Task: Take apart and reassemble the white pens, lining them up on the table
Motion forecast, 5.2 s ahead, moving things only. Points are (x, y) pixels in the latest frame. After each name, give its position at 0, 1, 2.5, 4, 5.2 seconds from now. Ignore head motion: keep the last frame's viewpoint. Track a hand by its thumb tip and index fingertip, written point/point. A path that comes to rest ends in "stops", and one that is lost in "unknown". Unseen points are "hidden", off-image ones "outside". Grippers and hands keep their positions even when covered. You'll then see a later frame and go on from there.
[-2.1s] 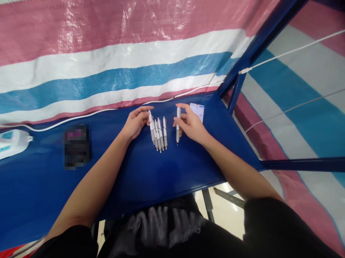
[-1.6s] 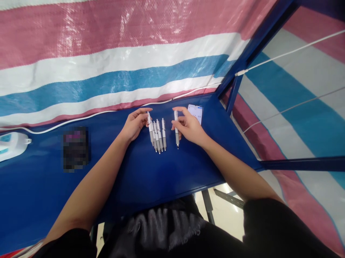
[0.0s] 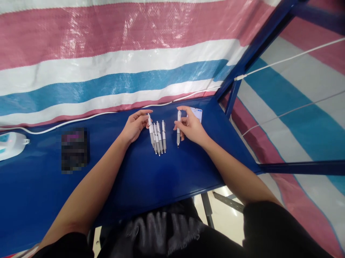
white pen with grey grip: (178, 128) (181, 126) (176, 128) (181, 134) (181, 134)
white pen with grey grip: (151, 130) (151, 130) (151, 129) (162, 121) (169, 115)
left hand: (150, 116)/(152, 112) (150, 117)/(152, 112) (150, 116)/(151, 111) (155, 111)/(154, 116) (157, 120)/(156, 120)
right hand: (174, 123)/(176, 111) (176, 121)/(179, 108) (175, 127)/(172, 124) (170, 125)/(176, 132) (183, 109)/(184, 106)

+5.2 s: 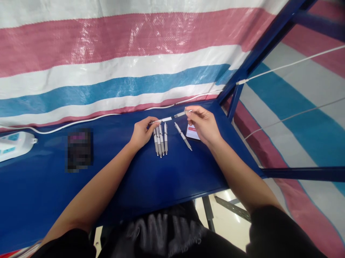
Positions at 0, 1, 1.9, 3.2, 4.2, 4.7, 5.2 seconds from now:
white pen with grey grip: (171, 118) (172, 121) (164, 124) (165, 122) (172, 126) (173, 127) (173, 133)
left hand: (159, 122)/(158, 123) (160, 122)/(159, 126) (159, 120)/(157, 123) (168, 121)/(158, 106) (174, 121)/(168, 108) (176, 125)/(172, 112) (175, 128)/(173, 117)
right hand: (185, 112)/(186, 110) (180, 115)/(182, 117) (173, 123)/(179, 127) (168, 135)/(187, 139) (187, 128)/(201, 138) (187, 145)/(196, 153) (182, 144)/(189, 150)

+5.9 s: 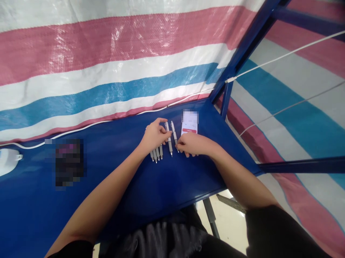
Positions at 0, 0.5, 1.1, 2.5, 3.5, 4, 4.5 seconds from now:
white pen with grey grip: (161, 146) (161, 146) (161, 146) (161, 146) (163, 120) (160, 119) (158, 126)
left hand: (171, 133)/(168, 122) (170, 127)/(166, 116) (170, 129)/(169, 118) (164, 127)/(163, 120) (164, 112)/(164, 113) (157, 112)/(155, 119) (147, 122)/(147, 125)
right hand: (178, 146)/(183, 154) (176, 123)/(184, 132) (177, 123)/(183, 132) (175, 126)/(177, 133) (166, 129)/(176, 142) (169, 124)/(178, 130) (166, 130)/(173, 128)

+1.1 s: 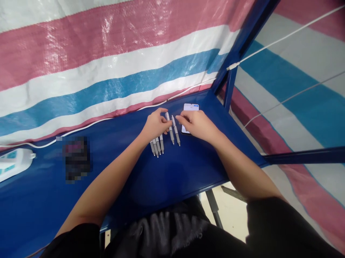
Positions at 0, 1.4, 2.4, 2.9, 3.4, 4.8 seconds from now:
white pen with grey grip: (162, 140) (162, 140) (161, 114) (159, 114) (157, 121) (162, 119)
left hand: (171, 123)/(170, 112) (165, 121)/(164, 114) (161, 106)/(163, 107) (155, 107)/(154, 114) (146, 117)/(147, 120) (150, 122)/(151, 132)
right hand: (178, 116)/(183, 125) (175, 119)/(178, 127) (164, 123)/(176, 136) (169, 118)/(178, 124) (166, 125)/(173, 122) (177, 110)/(186, 104)

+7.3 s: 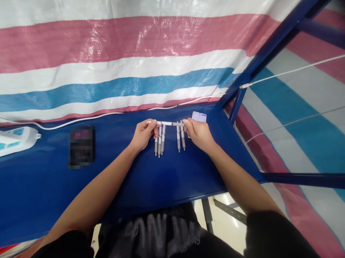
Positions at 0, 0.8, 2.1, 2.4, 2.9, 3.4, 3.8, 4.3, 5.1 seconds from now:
white pen with grey grip: (168, 123) (167, 124) (177, 131) (181, 129) (185, 128) (184, 129) (184, 129) (184, 127) (180, 131)
left hand: (158, 119)/(159, 127) (161, 122)/(161, 129) (173, 123)/(169, 134) (164, 122)/(164, 128) (162, 124)/(162, 128) (163, 126)/(164, 127) (163, 123)/(165, 127) (164, 127)/(164, 128) (166, 128)/(166, 129)
right hand: (182, 120)/(186, 132) (178, 124)/(183, 134) (171, 135)/(171, 117) (175, 127)/(178, 113) (179, 123)/(185, 110) (178, 126)/(181, 112) (178, 125)/(182, 109) (178, 123)/(184, 108) (174, 127)/(178, 114)

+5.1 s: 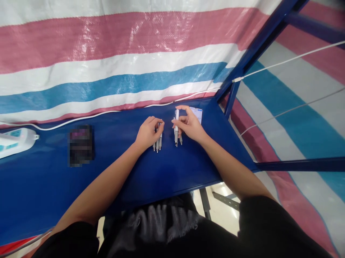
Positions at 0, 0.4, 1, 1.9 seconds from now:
white pen with grey grip: (176, 126) (171, 127) (173, 133) (171, 127)
white pen with grey grip: (161, 136) (161, 136) (153, 132) (152, 120)
left hand: (163, 124)/(163, 125) (163, 126)/(162, 121) (160, 126)/(156, 124) (152, 111)/(151, 118)
right hand: (170, 122)/(174, 109) (166, 124)/(170, 109) (167, 125)/(165, 121) (158, 129)/(165, 134)

